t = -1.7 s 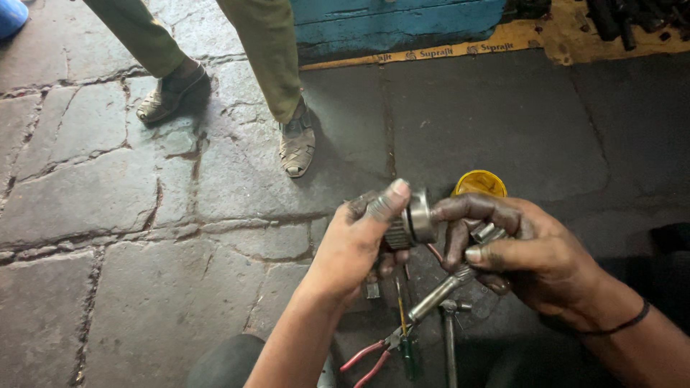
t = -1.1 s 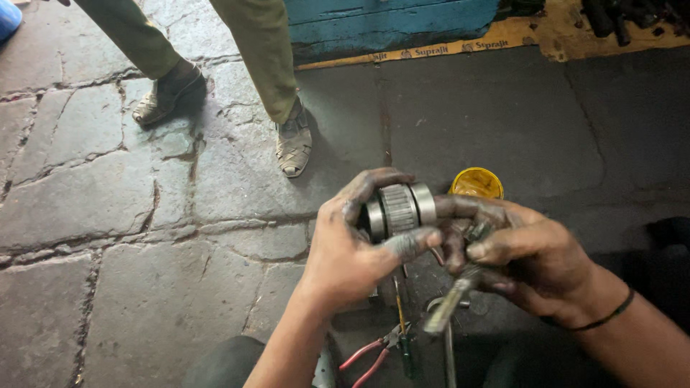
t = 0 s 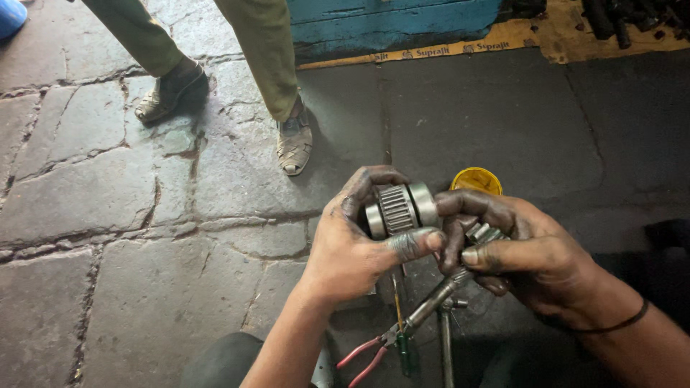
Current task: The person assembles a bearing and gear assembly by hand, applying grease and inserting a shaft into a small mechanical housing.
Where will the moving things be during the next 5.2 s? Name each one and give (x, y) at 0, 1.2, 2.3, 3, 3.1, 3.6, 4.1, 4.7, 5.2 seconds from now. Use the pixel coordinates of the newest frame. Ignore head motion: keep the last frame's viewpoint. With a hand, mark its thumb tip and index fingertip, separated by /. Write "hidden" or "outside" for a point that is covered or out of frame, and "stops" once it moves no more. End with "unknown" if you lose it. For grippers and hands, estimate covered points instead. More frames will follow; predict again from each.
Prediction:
metal gear housing with bearings: (398, 210) (395, 216) (383, 208) (396, 209) (400, 205) (399, 213) (399, 213) (396, 214) (372, 215)
splined steel pinion shaft: (455, 280) (461, 271) (444, 291) (467, 278) (477, 271) (448, 276) (440, 265) (438, 267) (493, 214)
left hand: (434, 239)/(409, 189) (435, 242)/(393, 195) (408, 208)/(397, 191) (437, 246)/(403, 184) (441, 247)/(402, 178) (438, 241)/(401, 201) (432, 227)/(406, 207) (428, 219)/(404, 207) (357, 177)/(379, 197)
right hand: (478, 254)/(436, 213) (472, 279)/(431, 219) (459, 277)/(418, 220) (489, 242)/(430, 215) (496, 238)/(434, 213) (459, 234)/(439, 217) (440, 246)/(436, 226) (438, 243)/(435, 224) (526, 171)/(510, 173)

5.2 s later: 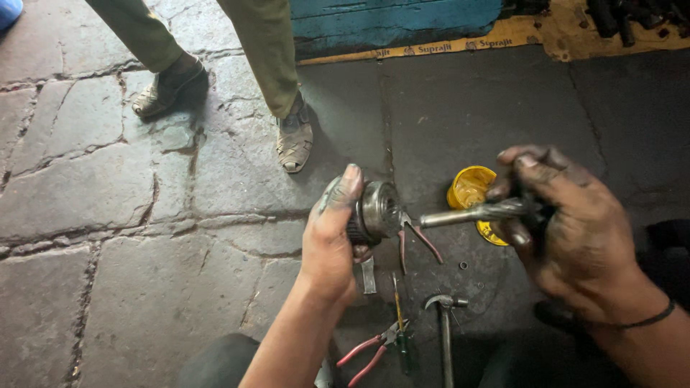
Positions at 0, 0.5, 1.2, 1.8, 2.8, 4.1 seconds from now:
metal gear housing with bearings: (370, 213) (385, 223) (357, 197) (362, 198) (393, 207) (357, 198)
splined steel pinion shaft: (491, 211) (430, 224) (405, 202) (408, 211) (401, 215) (394, 217)
left hand: (354, 175)/(376, 194) (386, 185)/(392, 202) (376, 184)/(364, 181) (393, 191)/(372, 182) (419, 209)/(399, 192) (364, 176)/(374, 174)
right hand: (524, 168)/(507, 170) (476, 202)/(457, 187) (437, 231)/(455, 183) (446, 220)/(427, 210) (446, 202)/(424, 241) (423, 240)/(424, 221)

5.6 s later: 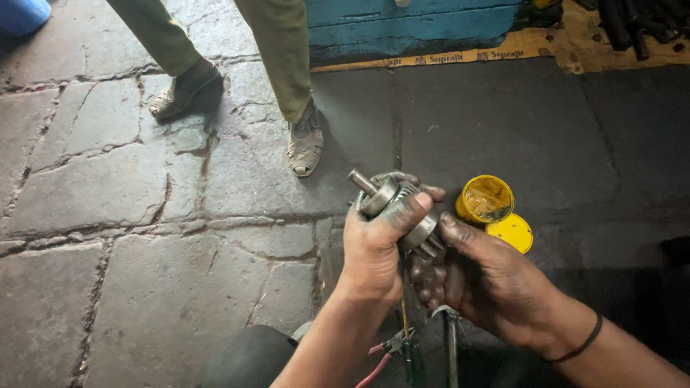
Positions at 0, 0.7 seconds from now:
right hand: (444, 220)/(421, 235) (448, 217)/(412, 225)

